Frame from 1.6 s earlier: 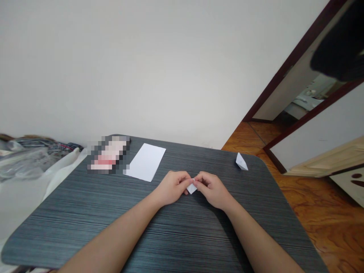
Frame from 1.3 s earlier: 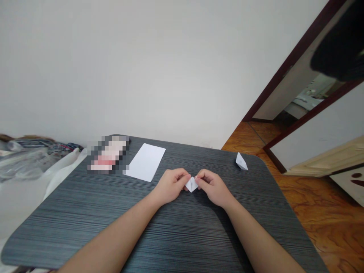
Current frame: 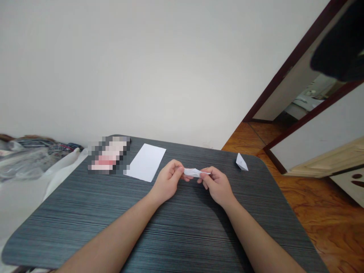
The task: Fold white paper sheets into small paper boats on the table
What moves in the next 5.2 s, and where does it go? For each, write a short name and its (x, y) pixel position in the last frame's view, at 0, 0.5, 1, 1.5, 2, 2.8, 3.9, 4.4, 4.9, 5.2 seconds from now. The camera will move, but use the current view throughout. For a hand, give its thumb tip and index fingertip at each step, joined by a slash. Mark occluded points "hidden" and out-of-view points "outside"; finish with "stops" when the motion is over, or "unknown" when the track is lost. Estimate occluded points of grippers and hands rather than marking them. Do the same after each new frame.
left hand: (184, 167)/(184, 171) (192, 177)/(192, 175) (191, 174)/(189, 178) (190, 174)/(190, 177) (191, 175)/(190, 178) (191, 184)/(191, 187) (191, 180)/(191, 189) (192, 179)/(191, 187) (190, 177)/(189, 187) (190, 177)/(189, 187)
right hand: (202, 173)/(201, 175) (202, 174)/(202, 177) (200, 174)/(201, 175) (199, 176)/(198, 183) (197, 178)/(196, 181) (197, 180)/(196, 186) (199, 179)/(200, 187) (199, 179)/(197, 182) (202, 176)/(203, 183) (204, 173)/(204, 182)

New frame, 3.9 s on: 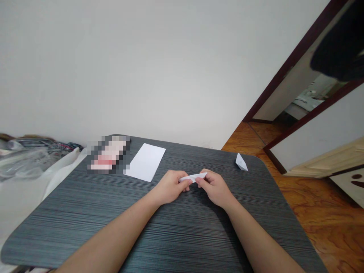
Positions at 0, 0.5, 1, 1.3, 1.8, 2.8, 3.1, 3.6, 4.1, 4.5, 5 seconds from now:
left hand: (191, 180)/(190, 189) (192, 179)/(191, 187) (190, 177)/(188, 186) (190, 177)/(188, 187) (188, 174)/(187, 184) (192, 180)/(191, 188) (192, 177)/(194, 180) (190, 176)/(192, 179) (189, 179)/(194, 182) (189, 180)/(195, 184) (189, 177)/(189, 182)
right hand: (198, 179)/(200, 186) (199, 179)/(197, 182) (201, 176)/(203, 183) (204, 173)/(204, 182) (208, 170)/(207, 180) (198, 180)/(194, 180) (198, 179)/(195, 180) (197, 180)/(194, 183) (199, 179)/(199, 187) (197, 180)/(196, 185) (198, 179)/(196, 185)

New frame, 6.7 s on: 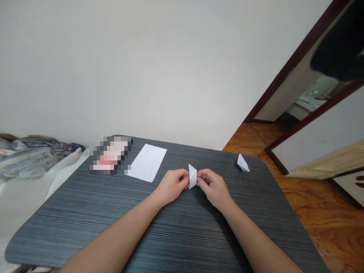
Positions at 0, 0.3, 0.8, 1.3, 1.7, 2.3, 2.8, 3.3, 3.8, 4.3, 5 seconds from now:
white folded paper boat: (192, 177) (192, 176) (191, 178) (191, 178) (192, 179) (192, 180) (192, 179) (193, 176) (196, 181) (228, 155) (234, 158)
left hand: (188, 179)/(190, 185) (188, 178)/(189, 186) (189, 179)/(189, 186) (189, 181)/(193, 184) (191, 182)/(194, 185) (192, 183)/(194, 185) (192, 181)/(194, 183) (189, 177)/(193, 180) (192, 181)/(196, 182) (193, 178)/(197, 174) (191, 177)/(196, 176)
right hand: (200, 180)/(197, 178) (200, 179)/(196, 179) (199, 180)/(194, 180) (199, 180)/(194, 181) (199, 181)/(195, 183) (199, 181)/(194, 183) (200, 180)/(196, 181) (202, 179)/(199, 179) (202, 181)/(196, 176) (232, 162)/(230, 162) (233, 165)/(237, 166)

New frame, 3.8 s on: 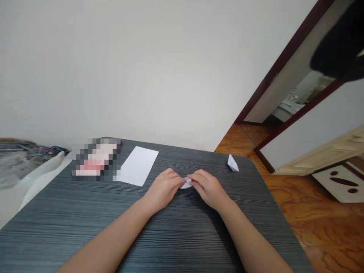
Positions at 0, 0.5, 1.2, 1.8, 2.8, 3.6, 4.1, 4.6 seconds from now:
white folded paper boat: (187, 183) (217, 157) (223, 159) stops
white paper sheet: (138, 166) (138, 166) (138, 166) (138, 166) (138, 159) (146, 150) (170, 159) (186, 176)
left hand: (183, 183)/(187, 184) (183, 180)/(188, 176) (182, 180)/(187, 178) (162, 164)/(162, 156) (148, 161)/(146, 165) (145, 155)/(144, 158) (159, 158)/(159, 160) (178, 170)/(171, 174)
right hand: (193, 183)/(187, 178) (222, 163)/(220, 163) (223, 166)/(227, 167) (196, 184)/(194, 166) unknown

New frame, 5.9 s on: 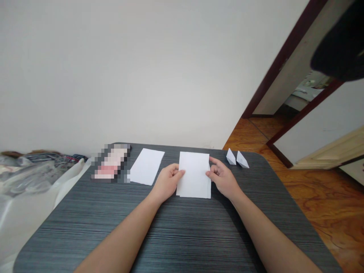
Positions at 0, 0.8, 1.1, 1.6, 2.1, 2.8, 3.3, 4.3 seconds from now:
white paper sheet: (194, 174) (198, 180) (198, 180) (200, 172) (196, 174) (195, 183) (193, 180) (194, 176)
white paper sheet: (192, 177) (148, 163) (149, 165) (146, 166) stops
left hand: (185, 171)/(186, 173) (139, 162)/(139, 152) (141, 163)/(141, 154) (187, 172)/(185, 167) (186, 172)/(184, 177) (180, 173)/(187, 172) (184, 173)/(185, 172) (185, 174)/(186, 175)
right hand: (207, 171)/(208, 158) (208, 173)/(207, 160) (208, 173)/(207, 160) (212, 169)/(213, 156) (209, 172)/(205, 169) (208, 177)/(202, 174) (209, 172)/(203, 166) (203, 176)/(202, 166)

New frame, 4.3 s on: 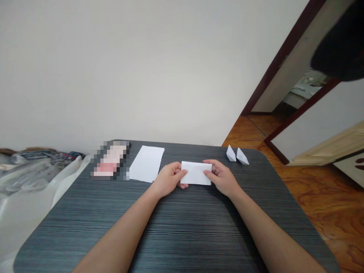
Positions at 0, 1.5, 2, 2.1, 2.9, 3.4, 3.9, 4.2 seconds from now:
white paper sheet: (196, 173) (198, 196) (198, 197) (198, 197) (198, 196) (198, 185) (195, 181) (193, 179)
left hand: (187, 171)/(187, 172) (192, 184)/(185, 188) (192, 184)/(184, 189) (192, 185)/(185, 190) (191, 181)/(186, 188) (190, 176)/(187, 184) (188, 172)/(187, 179) (185, 169)/(183, 179)
right hand: (205, 173)/(204, 163) (196, 186)/(192, 185) (195, 180)/(194, 186) (195, 179)/(194, 186) (197, 181)/(199, 190) (202, 171)/(200, 177) (201, 172)/(201, 181) (200, 175)/(202, 185)

